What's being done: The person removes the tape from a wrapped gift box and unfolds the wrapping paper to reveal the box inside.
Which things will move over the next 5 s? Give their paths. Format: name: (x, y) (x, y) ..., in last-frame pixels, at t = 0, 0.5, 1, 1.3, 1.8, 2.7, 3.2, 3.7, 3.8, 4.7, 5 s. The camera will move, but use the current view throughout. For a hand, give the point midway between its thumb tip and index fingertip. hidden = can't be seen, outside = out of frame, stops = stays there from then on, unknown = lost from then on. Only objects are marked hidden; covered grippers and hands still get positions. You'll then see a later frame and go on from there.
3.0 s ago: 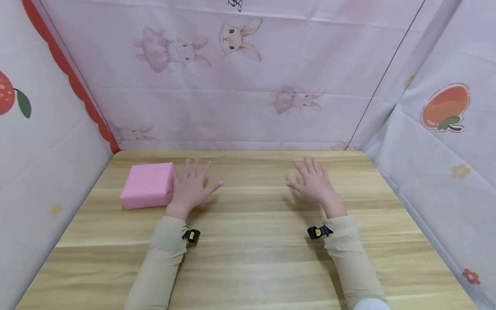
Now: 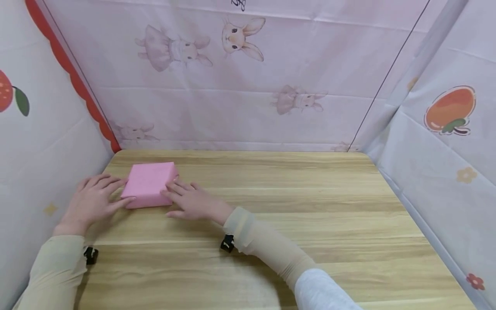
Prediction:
pink wrapped gift box: (150, 184) (154, 187) (164, 188) (170, 187) (186, 188) (216, 187) (231, 188) (245, 189) (247, 188) (255, 187) (255, 187)
left hand: (127, 191) (132, 192) (143, 192) (151, 192) (166, 192) (198, 192) (212, 192) (227, 191) (229, 191) (237, 174) (237, 178)
right hand: (160, 202) (166, 202) (178, 201) (186, 201) (203, 202) (232, 204) (247, 204) (259, 204) (261, 203) (273, 176) (273, 181)

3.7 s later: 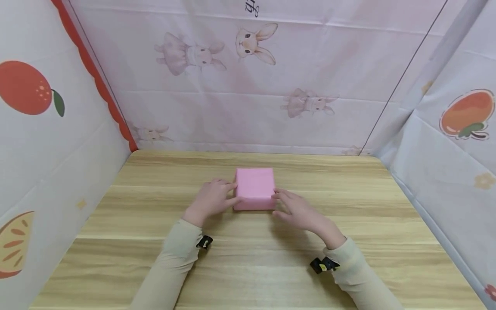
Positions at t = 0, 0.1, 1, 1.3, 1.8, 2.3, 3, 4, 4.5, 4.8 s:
pink wrapped gift box: (255, 189) (257, 189) (265, 188) (265, 188) (266, 187) (266, 186) (266, 184) (266, 178) (266, 177) (270, 175)
left hand: (237, 191) (240, 191) (248, 174) (248, 179) (248, 187) (249, 185) (249, 177) stops
right hand: (269, 204) (271, 203) (283, 177) (282, 182) (277, 188) (278, 187) (279, 183) (282, 178) (281, 177) (285, 172)

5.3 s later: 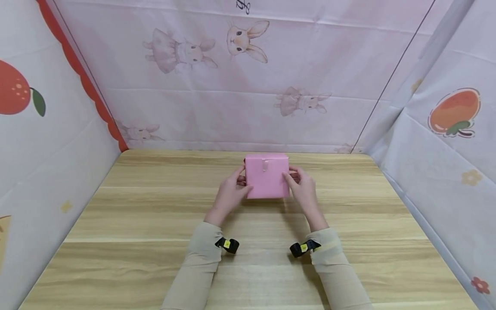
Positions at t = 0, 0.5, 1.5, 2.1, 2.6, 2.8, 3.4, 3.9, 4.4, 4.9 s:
pink wrapped gift box: (267, 177) (267, 181) (263, 184) (264, 189) stops
left hand: (246, 175) (251, 183) (249, 188) (248, 189) (245, 188) (244, 189) (240, 193) stops
right hand: (281, 170) (279, 174) (269, 187) (272, 187) (277, 179) (276, 176) (265, 176) (258, 175) stops

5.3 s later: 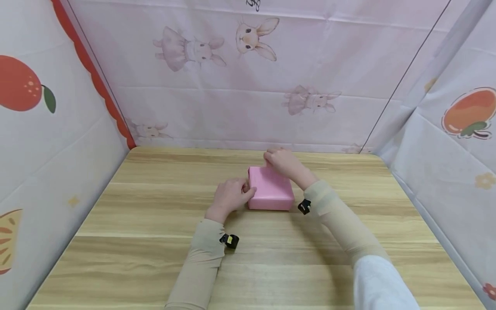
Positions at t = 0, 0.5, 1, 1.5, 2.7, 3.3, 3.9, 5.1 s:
right hand: (264, 160) (264, 157) (264, 159) (270, 158) (279, 183) (284, 181) (291, 179) (295, 180)

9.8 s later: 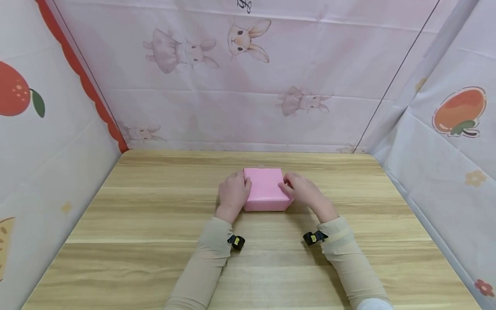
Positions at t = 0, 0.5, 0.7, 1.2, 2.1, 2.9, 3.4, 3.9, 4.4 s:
left hand: (243, 181) (243, 177) (241, 176) (242, 178) (242, 179) (235, 181) (228, 180) (217, 173) (223, 172)

